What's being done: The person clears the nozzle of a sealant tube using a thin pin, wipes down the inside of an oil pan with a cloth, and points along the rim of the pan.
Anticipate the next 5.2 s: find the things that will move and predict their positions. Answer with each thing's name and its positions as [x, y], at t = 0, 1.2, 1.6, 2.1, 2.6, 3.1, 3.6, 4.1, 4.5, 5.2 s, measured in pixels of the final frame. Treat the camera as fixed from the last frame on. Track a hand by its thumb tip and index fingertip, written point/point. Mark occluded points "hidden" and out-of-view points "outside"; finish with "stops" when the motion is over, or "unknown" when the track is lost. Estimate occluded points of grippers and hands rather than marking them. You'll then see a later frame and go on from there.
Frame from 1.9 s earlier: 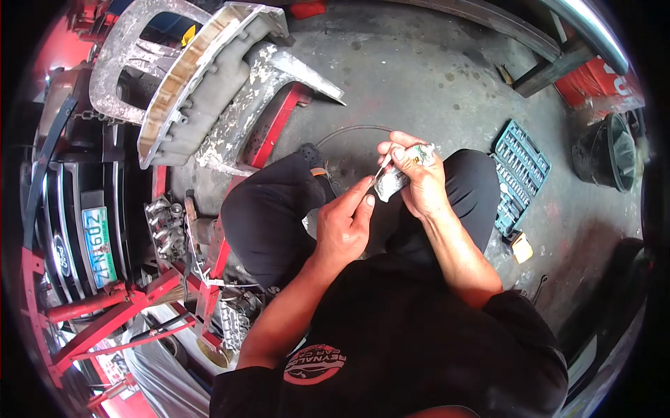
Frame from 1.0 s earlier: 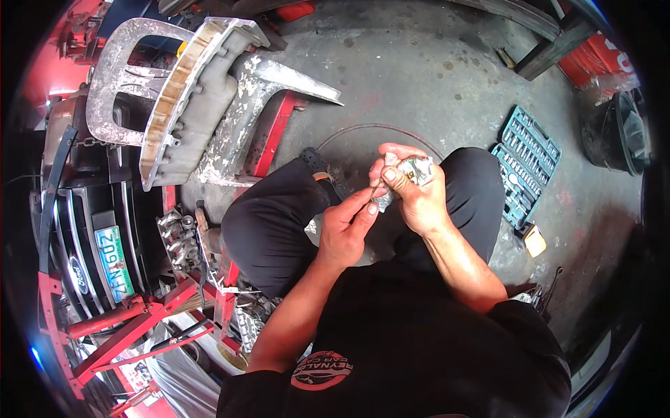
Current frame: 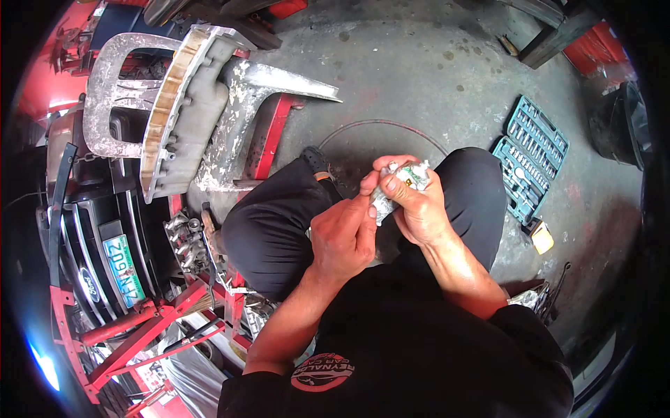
crumpled silver sealant tube: [399, 188] [403, 177] [403, 184] [390, 183] [371, 188] [353, 221] [348, 211] [355, 214] [377, 221] [369, 199]
thin green-handled screwdriver: hidden [346, 190] [369, 183] [338, 177] [338, 174] [318, 183] [315, 184] [323, 185] [323, 195] hidden
white tube nozzle cap: [390, 168] [395, 156] [381, 162] [361, 170] [346, 176] [333, 181] [330, 180] [340, 183] [345, 188] hidden
left hand: [372, 209]/[373, 191] [349, 209]/[348, 198] [387, 181]/[378, 158] [360, 184]/[349, 163] [346, 193]/[349, 182] [332, 186]/[340, 182] [330, 184]/[341, 185] [342, 192]/[346, 184] [344, 196]/[345, 193] [319, 246]/[332, 217]
right hand: [388, 177]/[381, 159] [408, 141]/[405, 138] [389, 167]/[390, 160] [360, 179]/[359, 165] [336, 203]/[366, 188] [335, 225]/[338, 220] [339, 216]/[344, 200] [348, 213]/[355, 207] [382, 181]/[353, 177] [370, 194]/[366, 190]

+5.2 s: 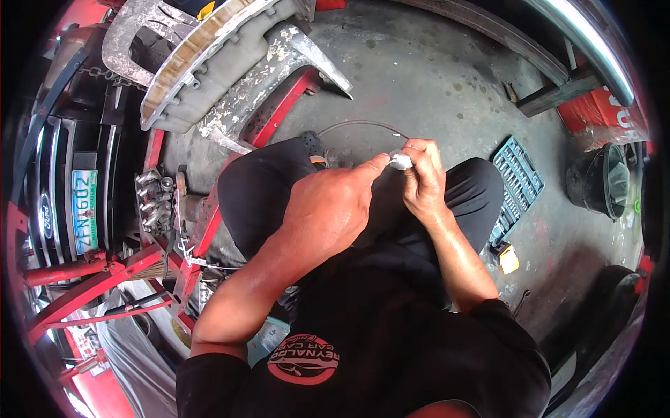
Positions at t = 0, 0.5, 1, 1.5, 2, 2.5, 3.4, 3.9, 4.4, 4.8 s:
crumpled silver sealant tube: [401, 162] [389, 176] [392, 182] [388, 184] [380, 189] [391, 201] [384, 191] [401, 205] [397, 191] [381, 191]
thin green-handled screwdriver: hidden hidden [369, 166] [363, 183] [358, 197] stops
left hand: [363, 184]/[382, 159] [353, 186]/[370, 170] [345, 177]/[373, 159] [344, 189]/[363, 175] [353, 204]/[372, 207] [341, 195]/[370, 179] [357, 204]/[372, 210] [353, 188]/[379, 175] [359, 193]/[378, 184] [355, 203]/[374, 209]
right hand: [401, 159]/[403, 152] [393, 176]/[392, 169] [390, 181]/[384, 181] [378, 199]/[384, 182] [376, 197]/[385, 182] [391, 191]/[382, 196] [378, 200]/[386, 182] [403, 187]/[389, 198] [394, 192]/[390, 191] [378, 200]/[384, 183]

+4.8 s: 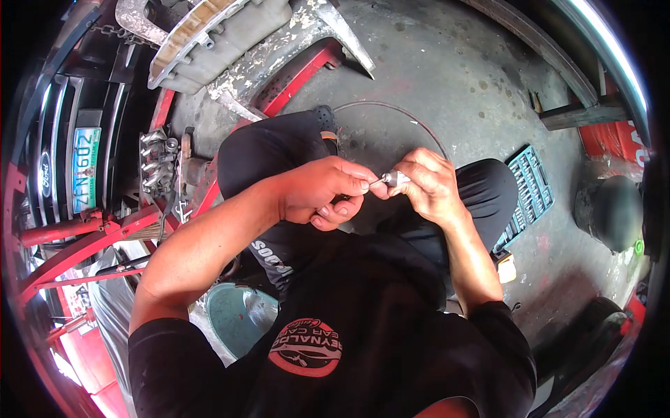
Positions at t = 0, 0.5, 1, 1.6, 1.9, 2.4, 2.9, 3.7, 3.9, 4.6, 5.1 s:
crumpled silver sealant tube: [396, 180] [403, 182] [408, 205] [419, 178] [402, 170] [405, 174] [412, 201] [411, 167] [411, 170] [409, 158] [425, 152]
thin green-handled screwdriver: [372, 184] hidden hidden [391, 178] [379, 177] [381, 180] [385, 164] [392, 136] [391, 137] [378, 135] [363, 118]
left hand: [366, 189]/[385, 198] [355, 186]/[387, 170] [370, 177]/[396, 170] [388, 175]/[402, 179] [380, 178]/[394, 191] [376, 183]/[389, 182] [361, 173]/[400, 164] [398, 159]/[401, 160] [399, 167]/[401, 167] [393, 155]/[394, 157] [373, 140]/[380, 128]
right hand: [391, 189]/[400, 172] [391, 197]/[394, 185] [418, 185]/[398, 198] [409, 187]/[410, 177] [405, 171]/[408, 158] [396, 179]/[403, 165] [423, 182]/[401, 187] [397, 178]/[405, 163] [397, 180]/[405, 166] [409, 165]/[414, 149] [413, 156]/[423, 145]

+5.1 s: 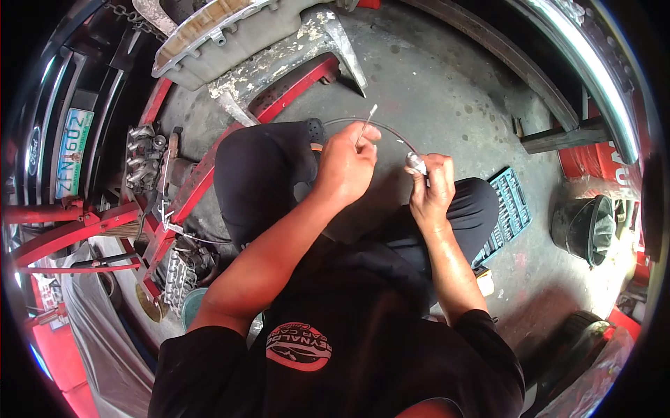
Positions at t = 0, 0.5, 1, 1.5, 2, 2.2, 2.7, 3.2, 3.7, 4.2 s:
crumpled silver sealant tube: [418, 164] [420, 149] [407, 155] [396, 156] [399, 165] [397, 161] [414, 168] [403, 156] [396, 159] [389, 169]
thin green-handled screwdriver: [363, 129] [390, 161] [385, 162] hidden hidden hidden [385, 153] [366, 129] [369, 147] [380, 157]
white tube nozzle cap: hidden hidden hidden hidden hidden hidden [401, 146] [383, 137] [383, 153] hidden
left hand: [371, 150]/[378, 139] [409, 171]/[402, 147] [396, 164]/[390, 159] [391, 173]/[391, 167] [387, 181]/[387, 181] [387, 181]/[386, 177] [391, 153]/[390, 140] [376, 137]/[376, 126] [379, 157]/[376, 147] [374, 169]/[364, 167]
right hand: [406, 167]/[417, 157] [426, 147]/[415, 144] [402, 155]/[401, 143] [399, 155]/[401, 144] [402, 155]/[401, 152] [401, 152]/[400, 149] [434, 146]/[414, 146] [401, 152]/[397, 152] [397, 166]/[398, 159] [392, 173]/[390, 166]

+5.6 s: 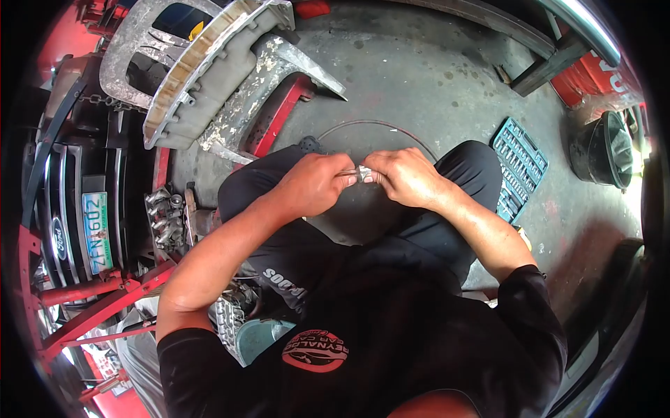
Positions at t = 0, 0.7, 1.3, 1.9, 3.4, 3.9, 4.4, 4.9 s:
crumpled silver sealant tube: [368, 175] [362, 166] [364, 171] [358, 176] [508, 175] [509, 200] stops
thin green-handled screwdriver: [345, 173] [333, 157] [333, 152] [352, 201] [343, 149] [334, 126] [313, 89] [310, 26]
left hand: [351, 175]/[349, 172] [347, 165]/[338, 178] [349, 171]/[346, 181] [365, 179]/[359, 182] [352, 167]/[355, 144] [339, 134]/[343, 116] [316, 105]/[311, 89] [317, 44]/[309, 34]
right hand: [370, 177]/[370, 169] [377, 170]/[370, 162] [368, 175]/[366, 164] [377, 188]/[372, 178] [510, 173]/[524, 171] outside outside outside

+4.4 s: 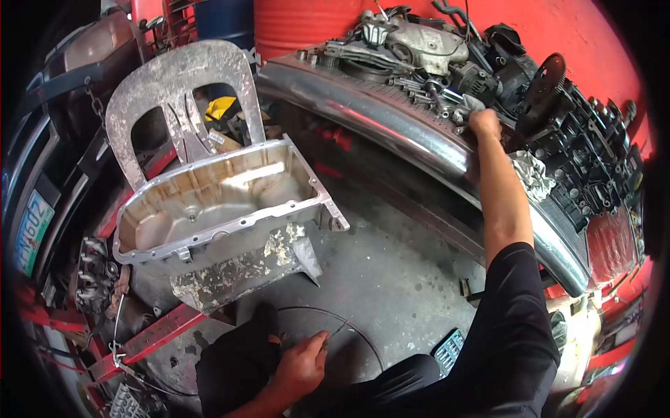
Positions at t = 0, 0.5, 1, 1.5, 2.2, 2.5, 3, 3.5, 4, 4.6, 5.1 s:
crumpled silver sealant tube: [437, 395] [437, 395] [437, 395] [437, 395] [437, 395] [437, 395] [437, 395] [435, 395] [434, 396] [447, 380] [328, 385]
thin green-handled screwdriver: [330, 336] [375, 312] [379, 327] [382, 340] [350, 361] hidden hidden hidden hidden hidden hidden
white tube nozzle cap: hidden hidden hidden hidden [446, 384] [446, 384] [446, 384] [446, 387] [447, 389] [465, 370] [320, 337]
grey rag: [473, 106] [453, 282] [428, 327] [406, 293] hidden hidden hidden hidden hidden hidden hidden
left hand: [327, 353]/[328, 335] [373, 334]/[369, 318] [399, 371]/[407, 357] [381, 352]/[369, 360] [357, 373]/[355, 356] outside/[414, 402] [250, 355]/[240, 328] [222, 417]/[239, 417] outside outside [340, 415]/[333, 407]
right hand: [472, 108]/[488, 114] [496, 263]/[478, 248] [447, 336]/[440, 329] [425, 295]/[424, 277] [386, 351]/[382, 340] [459, 410]/[454, 406] outside [433, 397]/[438, 396] [426, 398]/[426, 401] [439, 383]/[440, 383] [344, 410]/[335, 398]

